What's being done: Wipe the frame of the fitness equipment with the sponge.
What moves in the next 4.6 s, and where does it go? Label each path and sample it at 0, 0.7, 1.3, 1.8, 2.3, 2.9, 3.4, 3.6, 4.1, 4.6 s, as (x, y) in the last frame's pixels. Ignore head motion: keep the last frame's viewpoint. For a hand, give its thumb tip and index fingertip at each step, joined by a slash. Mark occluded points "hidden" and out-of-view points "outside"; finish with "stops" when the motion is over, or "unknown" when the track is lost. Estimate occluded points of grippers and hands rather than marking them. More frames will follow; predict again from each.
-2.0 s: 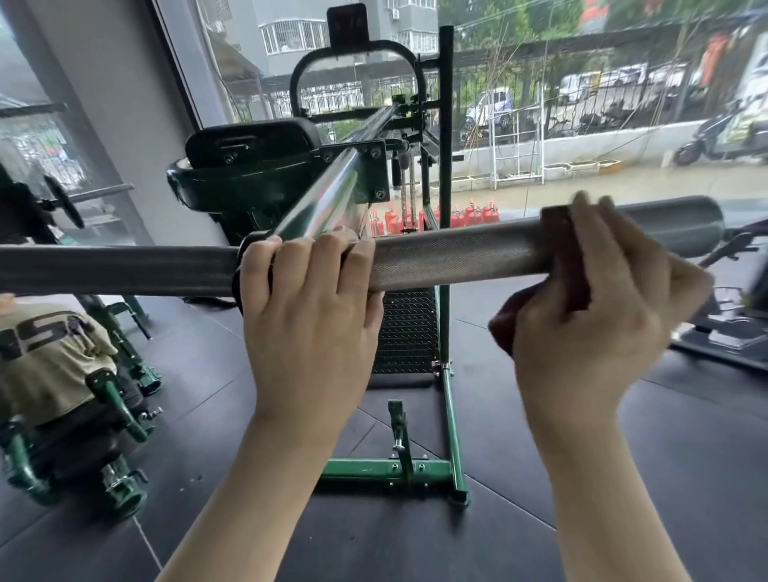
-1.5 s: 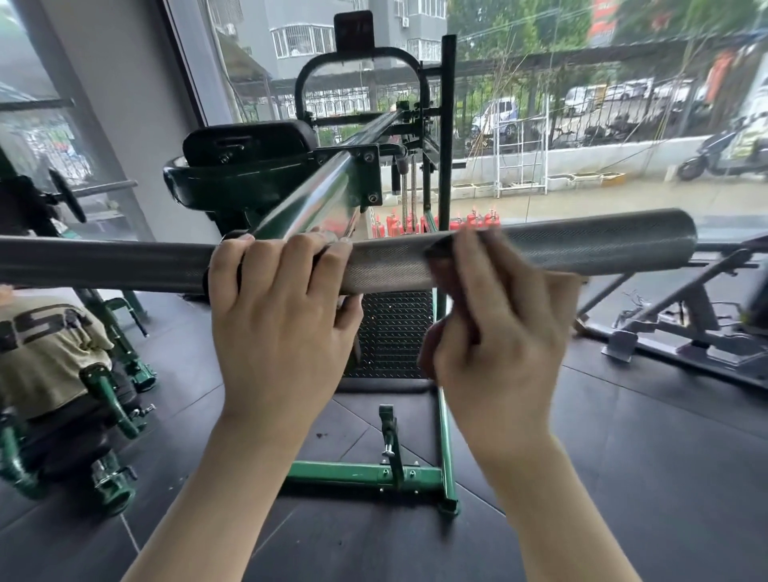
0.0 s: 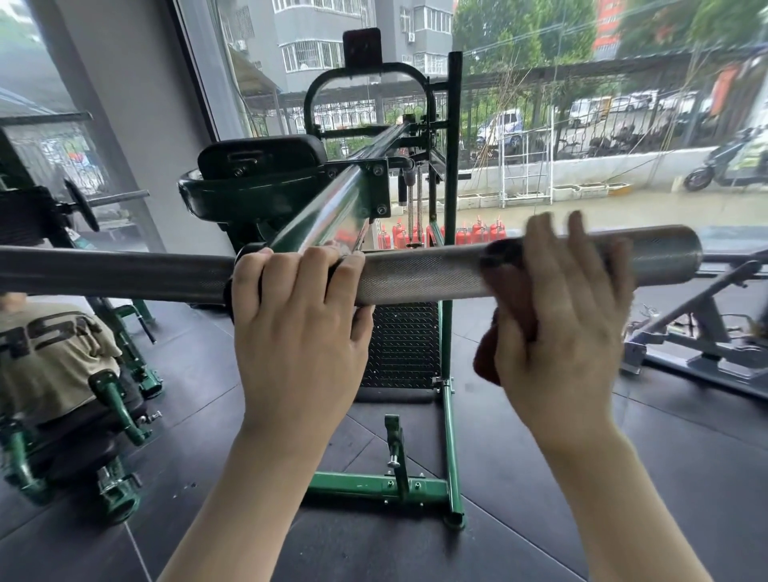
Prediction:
dark red and black cleaning cloth: (511, 298) (511, 292) (503, 287) (452, 283) (410, 310) (205, 343) (167, 320) (179, 312) (178, 297) (147, 307)
left hand: (357, 295)/(337, 252) (356, 295)/(336, 252) (358, 296)/(336, 253) (356, 297)/(334, 254) (331, 285)/(298, 244) (163, 304)/(168, 257) (126, 304)/(127, 251) (144, 298)/(141, 252) (143, 290)/(141, 252) (133, 293)/(131, 253)
right hand: (522, 286)/(544, 226) (521, 283)/(502, 235) (490, 265)/(502, 222) (446, 274)/(442, 248) (401, 277)/(390, 247) (213, 291)/(208, 239) (172, 282)/(175, 244) (185, 285)/(182, 254) (189, 280)/(191, 253) (160, 293)/(160, 263)

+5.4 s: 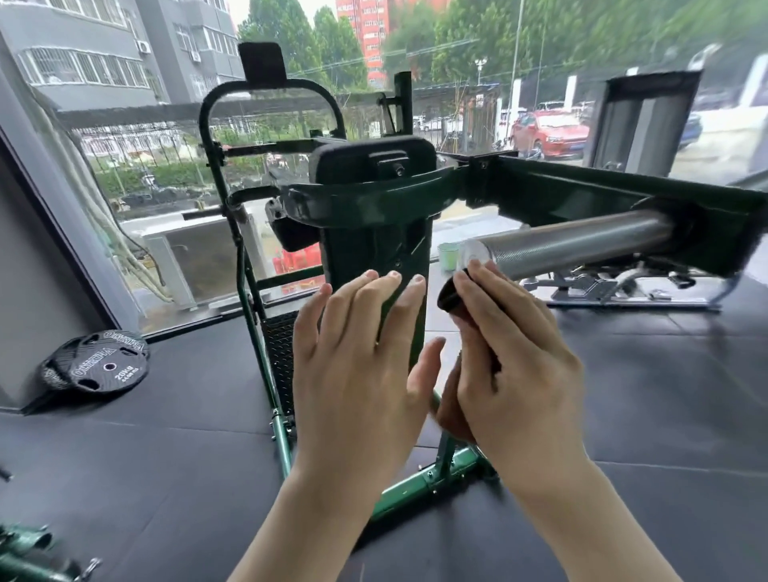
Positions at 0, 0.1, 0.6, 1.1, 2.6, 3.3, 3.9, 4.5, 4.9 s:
dark red and black cleaning cloth: (462, 330) (436, 330) (388, 295) (422, 256) (569, 210) (577, 219) (570, 241) (572, 227) (546, 227)
left hand: (427, 333)/(403, 283) (407, 341)/(381, 288) (347, 304)/(331, 265) (395, 252)/(387, 225) (552, 226)/(554, 174) (551, 235)/(555, 172) (550, 230)/(553, 171) (550, 229)/(551, 171) (523, 230)/(523, 170)
right hand: (481, 308)/(472, 278) (454, 315)/(446, 283) (394, 282)/(391, 256) (426, 255)/(425, 229) (575, 194)/(595, 175) (597, 201)/(613, 182) (561, 219)/(563, 193) (583, 231)/(585, 189) (560, 215)/(561, 185)

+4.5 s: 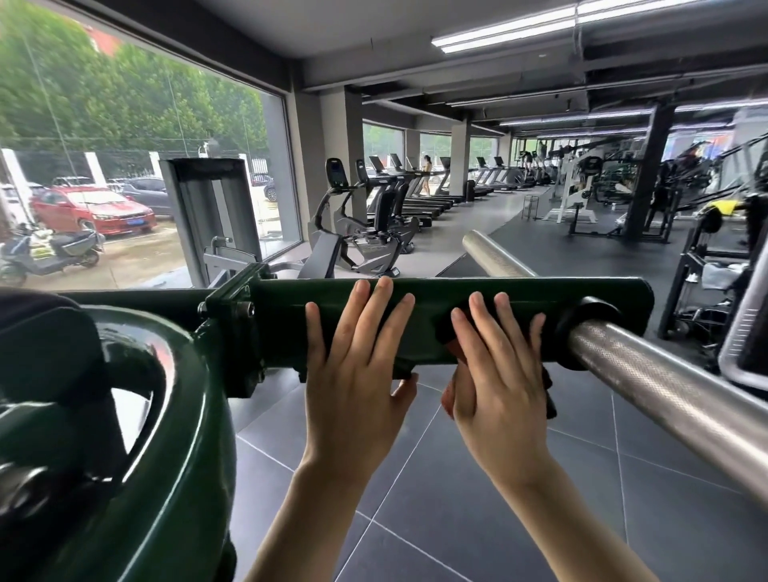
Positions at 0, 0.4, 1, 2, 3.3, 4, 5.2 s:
dark red and black cleaning cloth: (466, 360) (455, 381) (285, 492) (223, 563) (203, 578) outside outside
left hand: (410, 369)/(397, 290) (401, 396)/(381, 304) outside/(53, 528) outside outside unknown
right hand: (468, 358)/(465, 307) (460, 354)/(445, 311) (284, 455)/(277, 372) (243, 499)/(182, 467) (230, 533)/(183, 475) outside unknown

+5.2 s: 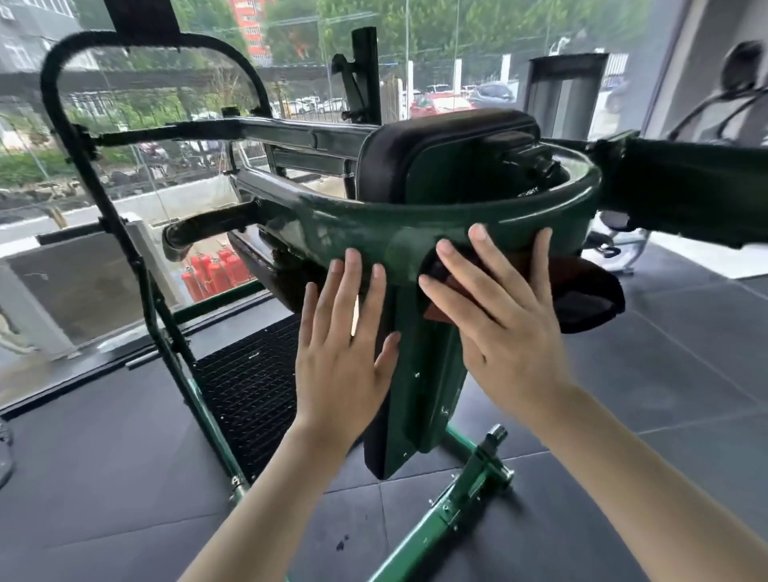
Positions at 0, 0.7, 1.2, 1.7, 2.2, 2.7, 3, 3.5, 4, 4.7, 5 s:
dark red and black cleaning cloth: (534, 288) (479, 359) (459, 356) (464, 361) (467, 349) (468, 347) (452, 353) (456, 359) (470, 345) (472, 348) (473, 360)
left hand: (392, 327)/(369, 266) (406, 379)/(392, 326) (409, 386)/(399, 342) (419, 381)/(408, 346) (408, 398)/(398, 357) (407, 401)/(397, 360) (408, 400)/(397, 360) (408, 402)/(397, 363) (408, 405)/(397, 365) (409, 408)/(397, 365) (404, 415)/(399, 375)
right hand: (470, 288)/(437, 269) (464, 358)/(423, 352) (463, 354)/(425, 349) (453, 357)/(429, 357) (448, 352)/(438, 338) (435, 356)/(413, 352) (426, 369)/(419, 339) (425, 371)/(413, 357) (428, 354)/(415, 350) (426, 355)/(413, 354) (426, 370)/(415, 366)

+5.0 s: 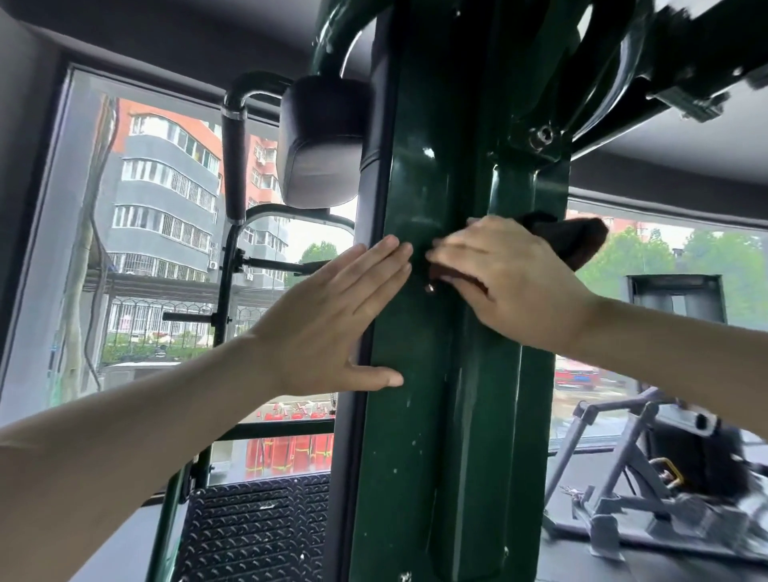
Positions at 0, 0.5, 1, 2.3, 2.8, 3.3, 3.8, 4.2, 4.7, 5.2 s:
dark red and black cleaning cloth: (528, 246) (500, 300) (519, 300) (505, 328) (496, 341) (494, 344) (498, 360) (521, 329) (521, 341) (501, 363)
left hand: (404, 371)/(401, 255) (400, 383)/(399, 256) (394, 408)/(401, 290) (392, 417)/(396, 295) (392, 431)/(399, 302) (392, 429)/(398, 302) (393, 428)/(397, 302) (395, 429)/(398, 302) (395, 429)/(398, 303) (395, 444)/(397, 309)
right hand: (449, 273)/(430, 257) (429, 358)/(402, 355) (443, 331)/(418, 317) (430, 371)/(409, 366) (418, 381)/(397, 383) (421, 393)/(403, 393) (416, 408)/(407, 409) (444, 358)/(426, 338) (437, 371)/(420, 357) (416, 411)/(396, 407)

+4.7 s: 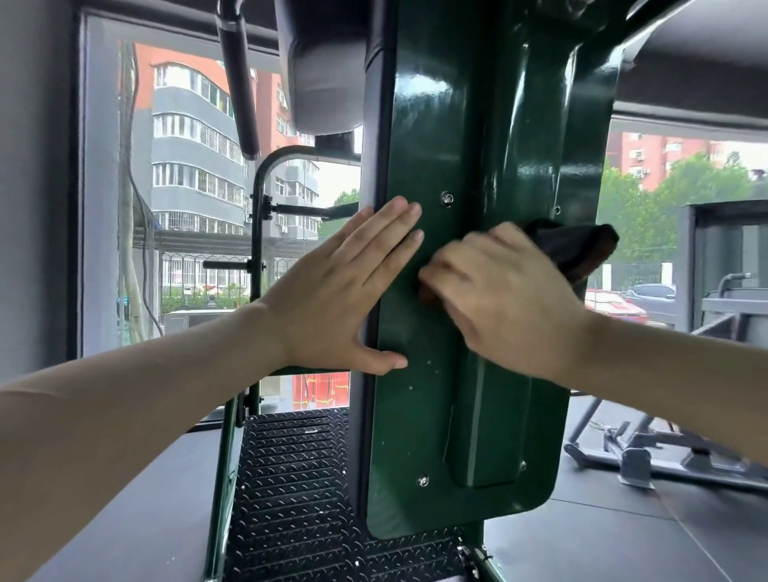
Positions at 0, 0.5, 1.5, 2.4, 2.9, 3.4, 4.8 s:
dark red and black cleaning cloth: (546, 254) (522, 279) (543, 333) (541, 317) (535, 332) (524, 364) (520, 434)
left hand: (410, 348)/(410, 219) (409, 361)/(408, 226) (404, 404)/(403, 276) (405, 405)/(403, 278) (404, 411)/(401, 290) (399, 435)/(399, 302) (384, 484)/(395, 334)
right hand: (453, 291)/(435, 277) (430, 330)/(410, 327) (443, 371)/(426, 333) (445, 337)/(423, 319) (443, 377)/(418, 363) (425, 403)/(404, 383) (429, 477)/(411, 458)

